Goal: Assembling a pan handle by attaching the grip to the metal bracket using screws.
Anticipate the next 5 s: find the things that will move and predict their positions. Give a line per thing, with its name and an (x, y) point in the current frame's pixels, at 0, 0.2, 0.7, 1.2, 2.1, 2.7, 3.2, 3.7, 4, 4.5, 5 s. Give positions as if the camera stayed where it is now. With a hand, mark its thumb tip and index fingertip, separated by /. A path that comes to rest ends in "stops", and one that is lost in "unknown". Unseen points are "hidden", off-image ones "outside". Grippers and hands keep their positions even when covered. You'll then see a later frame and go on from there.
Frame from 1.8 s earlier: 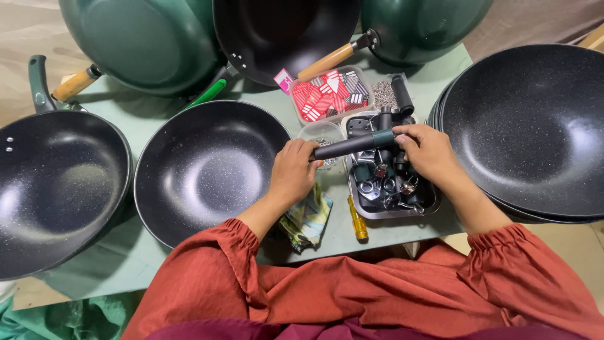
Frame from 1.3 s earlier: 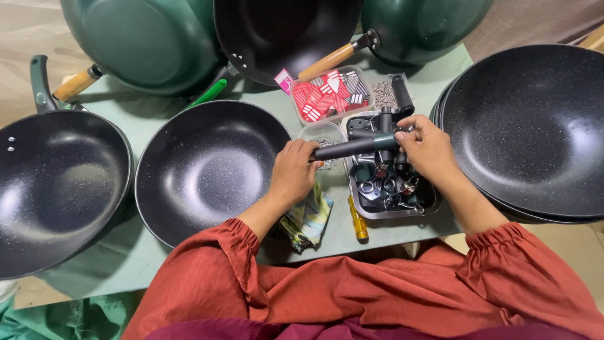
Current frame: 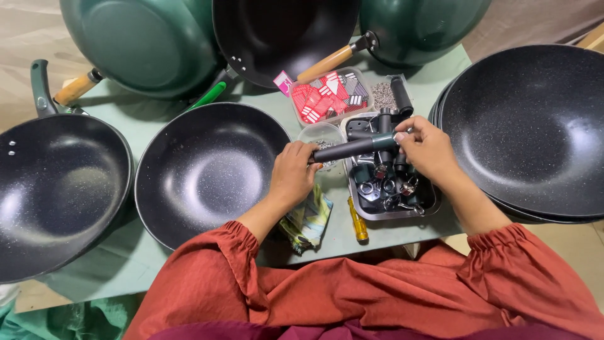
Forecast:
right hand: (401, 138)/(397, 131) (401, 148)/(397, 131) (400, 140)/(399, 130) (402, 152)/(397, 133) (399, 141)/(396, 132) (402, 136)/(397, 143) (402, 140)/(396, 134) (402, 150)/(394, 137) (399, 149)/(392, 136) (398, 142)/(391, 138) (400, 141)/(393, 130)

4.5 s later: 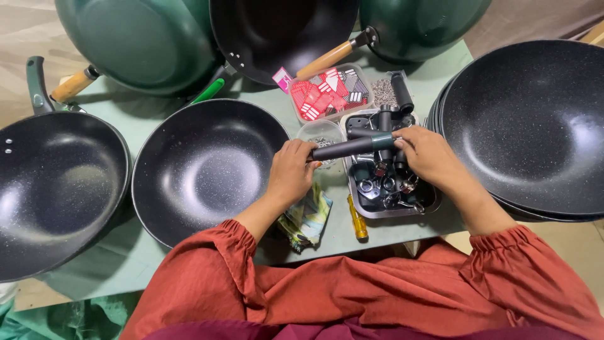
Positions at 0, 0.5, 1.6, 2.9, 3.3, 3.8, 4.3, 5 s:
right hand: (398, 139)/(391, 135) (400, 138)/(393, 127) (398, 145)/(397, 131) (401, 138)/(396, 131) (398, 152)/(397, 131) (398, 136)/(393, 136) (399, 133)/(400, 152) (398, 139)/(394, 128)

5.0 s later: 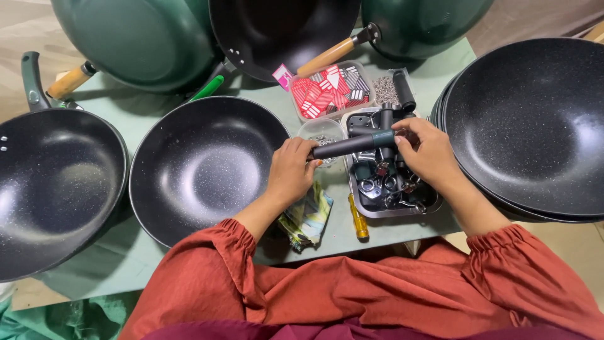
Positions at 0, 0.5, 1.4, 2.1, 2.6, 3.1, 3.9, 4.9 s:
right hand: (400, 137)/(395, 126) (403, 134)/(393, 131) (402, 140)/(394, 134) (404, 135)/(396, 129) (398, 140)/(394, 125) (396, 140)/(396, 129) (397, 131)/(402, 149) (408, 121)/(397, 143)

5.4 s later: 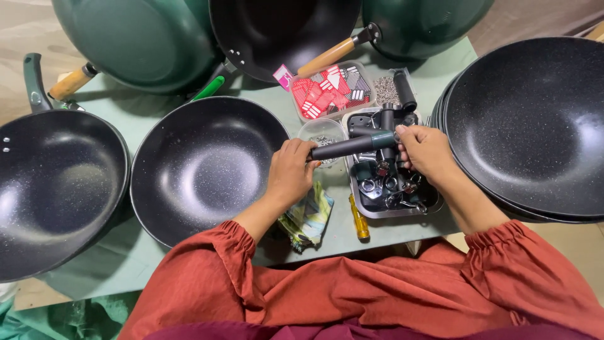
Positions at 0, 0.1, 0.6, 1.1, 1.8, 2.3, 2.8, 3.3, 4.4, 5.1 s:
black speckled wok: (210, 172) (211, 171) (211, 173) (211, 170) (211, 168) (219, 162) stops
left hand: (319, 163)/(315, 149) (319, 162)/(315, 148) (319, 164)/(314, 148) (313, 167)/(315, 151) (311, 153)/(315, 143) (327, 108)/(329, 100) (379, 106)/(380, 95) (376, 112)/(376, 92) (374, 86)/(372, 72) (383, 71)/(383, 59)
right hand: (399, 128)/(397, 148) (400, 129)/(397, 149) (398, 130)/(394, 147) (397, 136)/(398, 158) (388, 116)/(389, 124) (381, 74)/(383, 81) (390, 89)/(387, 93) (384, 83)/(382, 88) (395, 60)/(394, 64) (394, 52)/(393, 55)

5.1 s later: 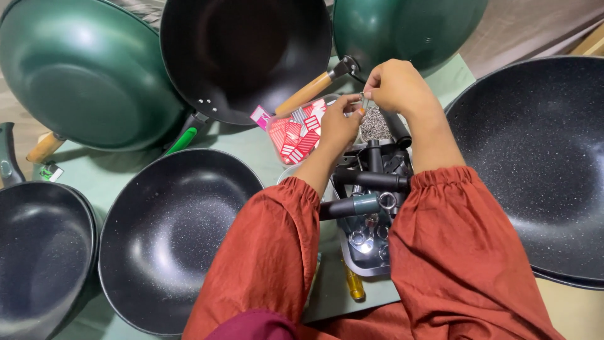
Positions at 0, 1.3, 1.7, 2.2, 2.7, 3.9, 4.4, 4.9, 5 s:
red and white striped tag: hidden hidden hidden hidden (309, 134) (292, 185) (287, 223) (285, 233) (284, 237)
small silver ball chain: (365, 102) (359, 120) (361, 115) (343, 99) hidden (284, 161) (290, 190) (293, 201) (296, 204)
left hand: (362, 112)/(362, 98) (359, 123)/(360, 113) (355, 120)/(357, 109) (345, 109)/(348, 112) (303, 139)/(299, 133) (292, 166)/(292, 161) (285, 209)/(287, 202) (277, 224)/(277, 208) (278, 228)/(278, 212)
right hand: (370, 95)/(369, 99) (370, 116)/(370, 120) (375, 101)/(373, 107) (338, 85)/(341, 85) (312, 125)/(314, 128) (286, 153)/(286, 152) (290, 178)/(289, 173) (305, 186)/(303, 182) (310, 189)/(307, 183)

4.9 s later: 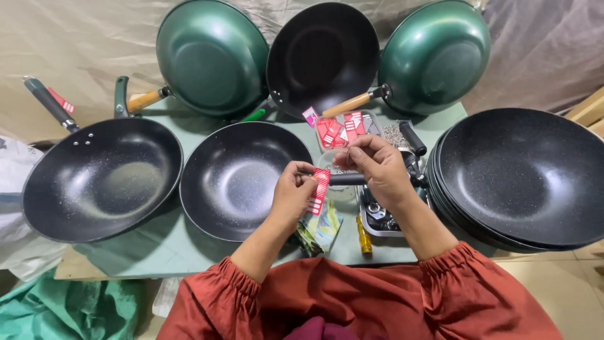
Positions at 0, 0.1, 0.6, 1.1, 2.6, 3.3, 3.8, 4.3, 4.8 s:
red and white striped tag: (318, 192) (318, 194) (323, 206) (327, 210) (331, 211) (331, 208) (329, 203) (333, 197) (327, 197)
small silver ball chain: (338, 159) (337, 164) (330, 180) (332, 186) (337, 189) (341, 187) (337, 183) stops
left hand: (314, 183)/(314, 172) (315, 186)/(315, 174) (324, 200)/(327, 187) (328, 201)/(332, 189) (334, 203)/(339, 189) (335, 204)/(341, 183) (331, 187)/(336, 179) (333, 190)/(333, 173) (324, 183)/(329, 180)
right hand: (350, 148)/(347, 146) (350, 153)/(347, 150) (345, 178)/(338, 176) (340, 182)/(335, 182) (343, 189)/(338, 187) (348, 186)/(345, 184) (343, 185)/(340, 179) stops

